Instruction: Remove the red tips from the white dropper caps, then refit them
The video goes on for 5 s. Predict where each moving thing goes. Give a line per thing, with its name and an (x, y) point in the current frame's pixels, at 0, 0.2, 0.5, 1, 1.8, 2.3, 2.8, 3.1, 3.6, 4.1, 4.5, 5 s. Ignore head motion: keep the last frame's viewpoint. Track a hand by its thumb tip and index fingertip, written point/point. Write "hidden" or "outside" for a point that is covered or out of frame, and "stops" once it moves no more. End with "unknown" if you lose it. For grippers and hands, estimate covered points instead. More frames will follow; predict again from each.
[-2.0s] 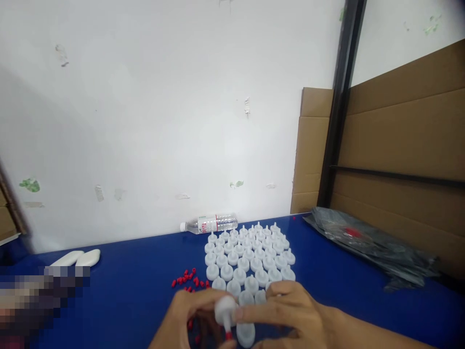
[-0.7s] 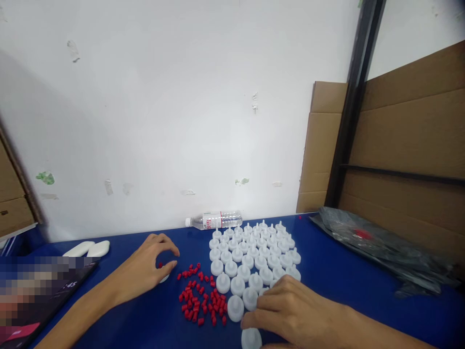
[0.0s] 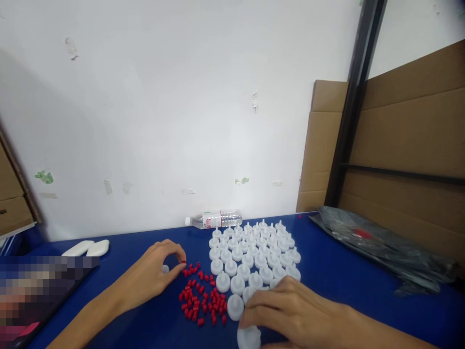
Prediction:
white dropper cap: (248, 337) (251, 332) (254, 306) (255, 309) (259, 317) (261, 324) (261, 329) (242, 281) (178, 256) (176, 261) stops
white dropper cap: (235, 307) (235, 307) (235, 307) (235, 307) (235, 307) (235, 307) (235, 307) (235, 307) (234, 308) (234, 313) (244, 310) (247, 301)
small red tip: hidden (197, 264) hidden hidden (238, 313) (231, 301) (225, 288) (221, 281) hidden hidden hidden hidden
left hand: (185, 262)/(184, 264) (196, 263)/(199, 265) (219, 293)/(231, 293) (227, 309)/(246, 308) (238, 313)/(234, 321) (243, 324)/(235, 329) (244, 327)/(239, 332) (221, 284)/(230, 286) (174, 247)/(175, 254) (179, 258)/(182, 261) (178, 268)/(182, 272) (188, 252)/(191, 255)
right hand: outside/(242, 325) outside/(243, 320) (255, 322)/(240, 290) (251, 331)/(240, 294) (258, 347)/(241, 294) outside/(242, 299) outside/(243, 301) (257, 329)/(244, 271) (248, 322)/(231, 308) (245, 334)/(228, 316) (249, 329)/(237, 309) (250, 320)/(241, 314)

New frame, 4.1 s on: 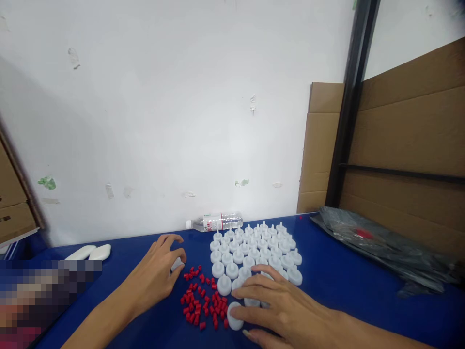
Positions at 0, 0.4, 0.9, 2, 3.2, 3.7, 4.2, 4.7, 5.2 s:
white dropper cap: (235, 316) (246, 313) (248, 304) (252, 307) (254, 305) (253, 312) (230, 270) (190, 255) (193, 258)
small red tip: hidden hidden (193, 254) (238, 303) (236, 303) (237, 306) (216, 267) (203, 257) (191, 249)
left hand: (181, 261)/(184, 265) (180, 272)/(184, 275) (189, 256)/(192, 258) (233, 301)/(254, 307) (228, 301)/(239, 309) (231, 306)/(235, 327) (213, 270)/(221, 267) (185, 249)/(189, 251) (191, 258)/(195, 265)
right hand: (247, 337)/(230, 319) (251, 332)/(239, 312) (252, 323)/(242, 317) (251, 334)/(243, 327) (258, 321)/(255, 324) (257, 330)/(266, 348) (257, 301)/(249, 305) (252, 310)/(243, 307) (250, 317)/(238, 303)

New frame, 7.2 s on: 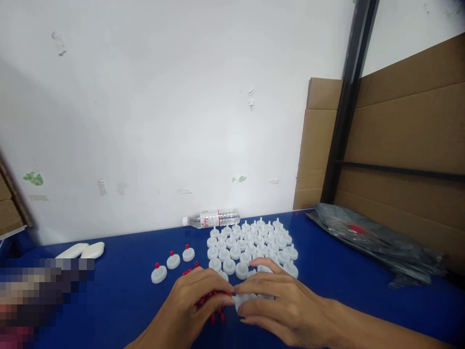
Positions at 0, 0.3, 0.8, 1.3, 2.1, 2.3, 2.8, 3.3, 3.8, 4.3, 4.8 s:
white dropper cap: (244, 301) (242, 296) (245, 296) (251, 306) (251, 310) (248, 310) (178, 248) hidden hidden hidden (141, 285)
white dropper cap: hidden hidden hidden hidden hidden hidden (252, 307) (250, 309) (247, 312) (242, 311) (246, 303)
small red tip: (232, 294) (231, 294) (230, 295) (233, 308) hidden hidden hidden hidden hidden hidden (139, 275)
left hand: (231, 294)/(234, 297) (231, 297)/(234, 299) (232, 294)/(229, 316) (234, 309)/(235, 319) (234, 316)/(237, 321) (233, 308)/(233, 317) (174, 245)/(171, 257) (150, 256)/(141, 271) (185, 270)/(186, 273) (185, 260)/(187, 266) (221, 288)/(231, 292)
right hand: (249, 318)/(239, 315) (250, 311)/(239, 309) (257, 307)/(246, 311) (273, 307)/(261, 337) (260, 333)/(258, 340) (257, 330)/(253, 337) (251, 295)/(246, 292) (249, 297)/(254, 304) (246, 317)/(246, 304) (245, 330)/(236, 307) (247, 318)/(235, 294)

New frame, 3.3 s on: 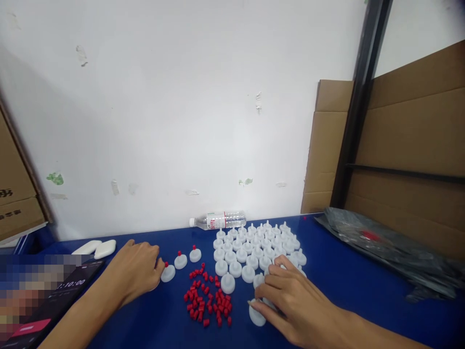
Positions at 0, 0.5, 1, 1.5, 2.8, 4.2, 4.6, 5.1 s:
white dropper cap: (257, 313) (254, 316) (248, 314) (252, 307) (256, 312) (159, 261) stops
white dropper cap: hidden hidden hidden hidden hidden (258, 315) (259, 311) (256, 299)
small red tip: hidden hidden hidden hidden (239, 305) hidden hidden (160, 252)
left hand: (159, 255)/(150, 269) (192, 270)/(193, 273) (193, 260)/(194, 266) (228, 289)/(239, 294) (228, 305)/(239, 324) (161, 247)/(163, 255) (187, 254)/(190, 259) (193, 271)/(195, 276)
right hand: (257, 301)/(261, 309) (253, 321)/(253, 307) (252, 334)/(243, 310) (254, 321)/(242, 296) (254, 331)/(241, 293) (257, 306)/(258, 310) (253, 330)/(257, 300) (254, 313)/(249, 293)

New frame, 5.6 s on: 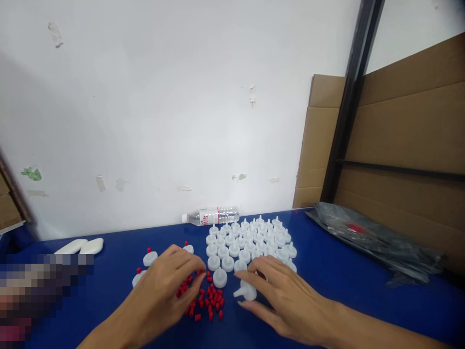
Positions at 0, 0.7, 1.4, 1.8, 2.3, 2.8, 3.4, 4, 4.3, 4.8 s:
white dropper cap: (246, 290) (247, 306) (250, 324) (249, 337) (203, 250) (161, 241) (164, 253) stops
white dropper cap: (251, 276) (251, 276) (251, 276) (251, 276) (251, 276) (249, 289) (245, 301) (243, 294) (245, 305) (243, 292)
small red tip: (203, 272) hidden hidden hidden hidden hidden hidden hidden (162, 245) (162, 245)
left hand: (201, 270)/(208, 273) (231, 302)/(237, 302) (237, 314)/(232, 332) (242, 325)/(233, 340) (194, 253)/(202, 249) (156, 238)/(164, 237) (165, 242)/(172, 238) (195, 257)/(200, 259) (198, 257)/(198, 263) (219, 277)/(227, 279)
right hand: (247, 305)/(236, 278) (242, 327)/(236, 294) (242, 347)/(239, 308) outside/(236, 311) (248, 289)/(240, 269) (251, 282)/(250, 288) (247, 316)/(235, 297) (255, 304)/(232, 302) (247, 322)/(237, 311) (249, 311)/(231, 305)

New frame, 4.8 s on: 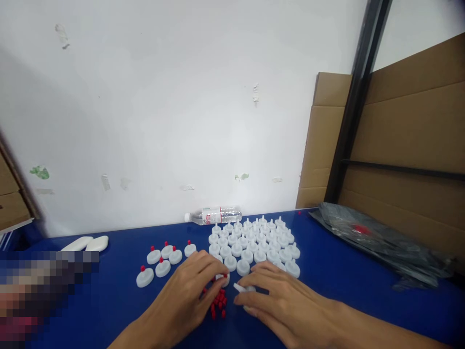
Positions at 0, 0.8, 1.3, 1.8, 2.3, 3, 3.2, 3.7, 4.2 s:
white dropper cap: (246, 291) (248, 299) (257, 322) (261, 335) (257, 319) (134, 231) (132, 253) (135, 257) (139, 262)
small red tip: (225, 276) hidden hidden hidden hidden hidden hidden hidden (137, 253)
left hand: (221, 276)/(229, 278) (233, 297)/(235, 301) (235, 311)/(237, 324) (244, 329)/(240, 334) (242, 311)/(237, 321) (118, 237)/(131, 237) (119, 246)/(128, 253) (142, 236)/(142, 249) (185, 256)/(198, 260)
right hand: (252, 310)/(233, 304) (255, 321)/(239, 320) (249, 323)/(255, 338) (249, 337)/(265, 341) (250, 314)/(256, 328) (251, 329)/(224, 284) (250, 340)/(221, 292) (245, 332)/(223, 300) (245, 335)/(223, 303)

